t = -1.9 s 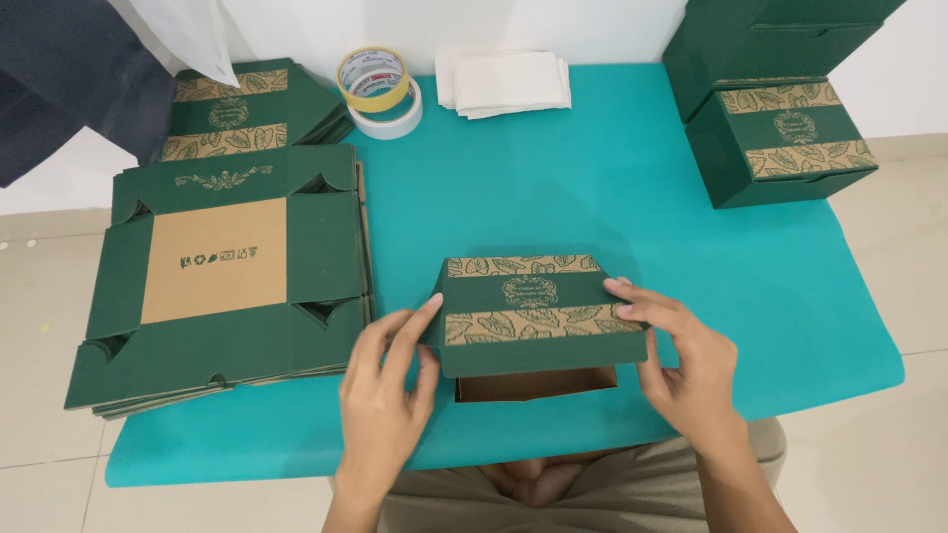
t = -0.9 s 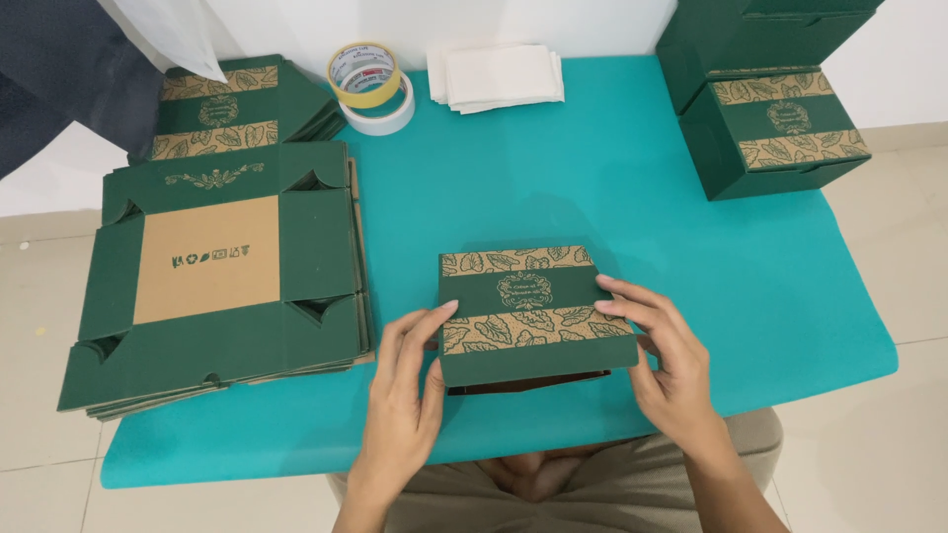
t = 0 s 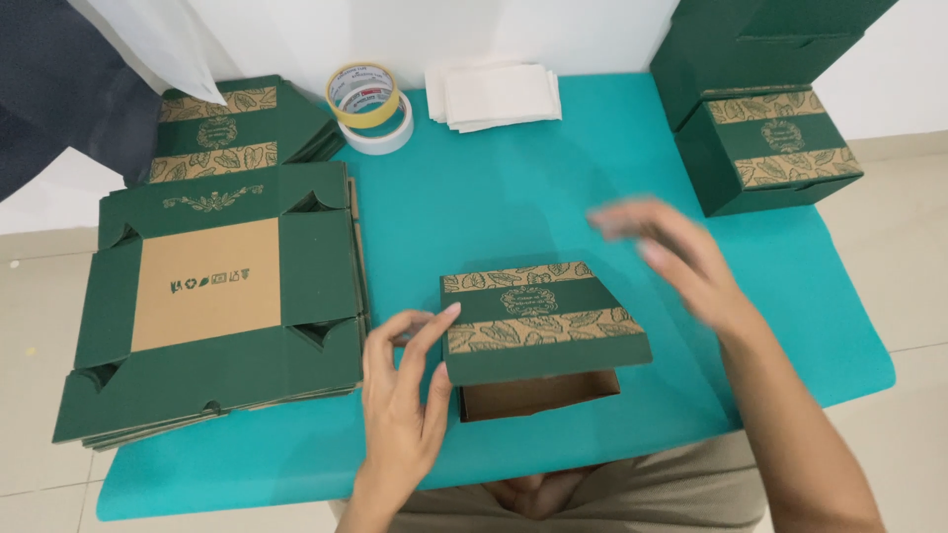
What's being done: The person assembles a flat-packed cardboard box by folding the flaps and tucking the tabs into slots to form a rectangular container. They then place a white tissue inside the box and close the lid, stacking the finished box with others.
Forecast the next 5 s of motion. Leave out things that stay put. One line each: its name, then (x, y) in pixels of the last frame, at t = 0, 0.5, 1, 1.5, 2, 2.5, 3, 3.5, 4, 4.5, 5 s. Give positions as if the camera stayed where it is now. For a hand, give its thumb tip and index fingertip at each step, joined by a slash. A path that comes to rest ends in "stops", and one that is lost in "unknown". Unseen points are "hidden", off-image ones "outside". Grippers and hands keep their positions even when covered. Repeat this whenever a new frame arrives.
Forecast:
green cardboard box with gold leaf pattern: (536, 335) (531, 331) (526, 323) (527, 330) (533, 344) (525, 353) (521, 337) (512, 338) (514, 343) (540, 339) (536, 339)
white folded tissue: (499, 93) (494, 90) (490, 89) (491, 91) (508, 108) (536, 87) (575, 373) (513, 340) (506, 344) hidden hidden
left hand: (439, 361)/(452, 309) (448, 363)/(458, 297) (441, 355)/(456, 299) (440, 359)/(462, 310) (439, 359)/(468, 314) (441, 329)/(458, 297) (442, 259)/(441, 273) (445, 270)/(445, 269) (443, 295)/(447, 278) (434, 369)/(438, 328) (439, 396)/(442, 348)
right hand: (632, 255)/(595, 231) (483, 130)/(473, 93) (483, 114)/(478, 92) (515, 83)/(511, 79) (526, 139)/(519, 107) (561, 93)/(562, 84) (614, 417)/(611, 401) (512, 355)/(507, 356) (547, 404)/(543, 381) (634, 352)/(619, 306) (643, 360)/(612, 334)

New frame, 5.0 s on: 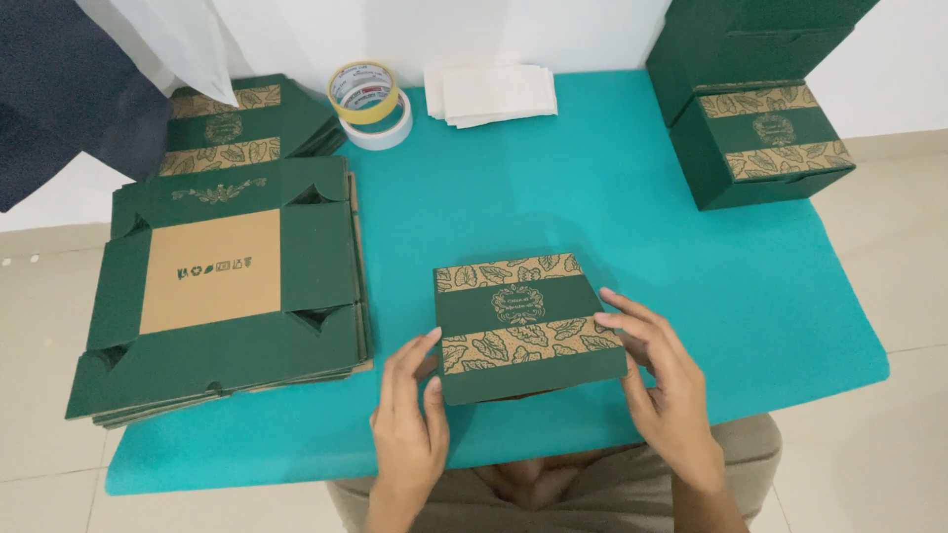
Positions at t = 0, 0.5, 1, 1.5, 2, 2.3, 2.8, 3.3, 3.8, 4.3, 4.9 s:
green cardboard box with gold leaf pattern: (524, 326) (523, 328) (522, 326) (519, 325) (516, 324) (515, 320) (517, 317) (517, 322) (511, 320) (515, 319) (500, 326)
left hand: (430, 380)/(435, 336) (435, 389)/(438, 344) (469, 411)/(450, 349) (464, 403)/(461, 358) (468, 406)/(457, 365) (465, 400)/(460, 366) (468, 400)/(463, 366) (482, 409)/(464, 371) (420, 382)/(438, 327) (501, 312)/(476, 257) (353, 369)/(341, 310)
right hand: (629, 347)/(599, 321) (630, 366)/(596, 331) (601, 382)/(588, 344) (600, 380)/(582, 354) (607, 379)/(576, 357) (609, 371)/(578, 348) (608, 363)/(581, 343) (578, 391)/(576, 354) (610, 365)/(590, 324) (530, 314)/(532, 252) (576, 318)/(576, 261)

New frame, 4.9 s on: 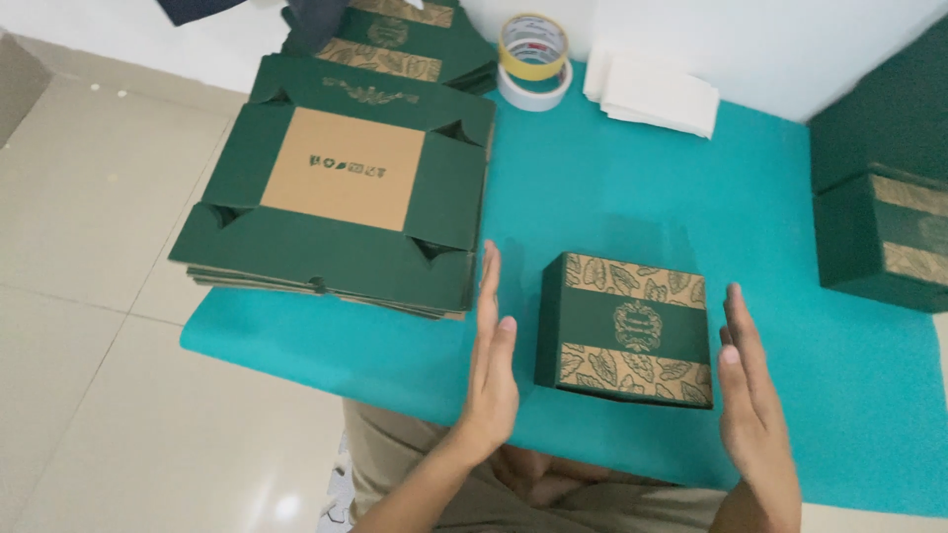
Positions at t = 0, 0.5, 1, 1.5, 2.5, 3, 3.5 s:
green cardboard box with gold leaf pattern: (628, 327) (642, 327) (634, 317) (800, 284) (886, 220) stops
left hand: (509, 317)/(497, 254) (575, 379)/(561, 317) (592, 364)/(556, 304) (754, 325)/(726, 254) (857, 219)/(825, 199) (855, 225)/(827, 202) (852, 226)/(824, 204)
right hand: (729, 350)/(737, 293) (724, 399)/(729, 345) (713, 413)/(716, 363) (875, 377)/(878, 346) outside stops

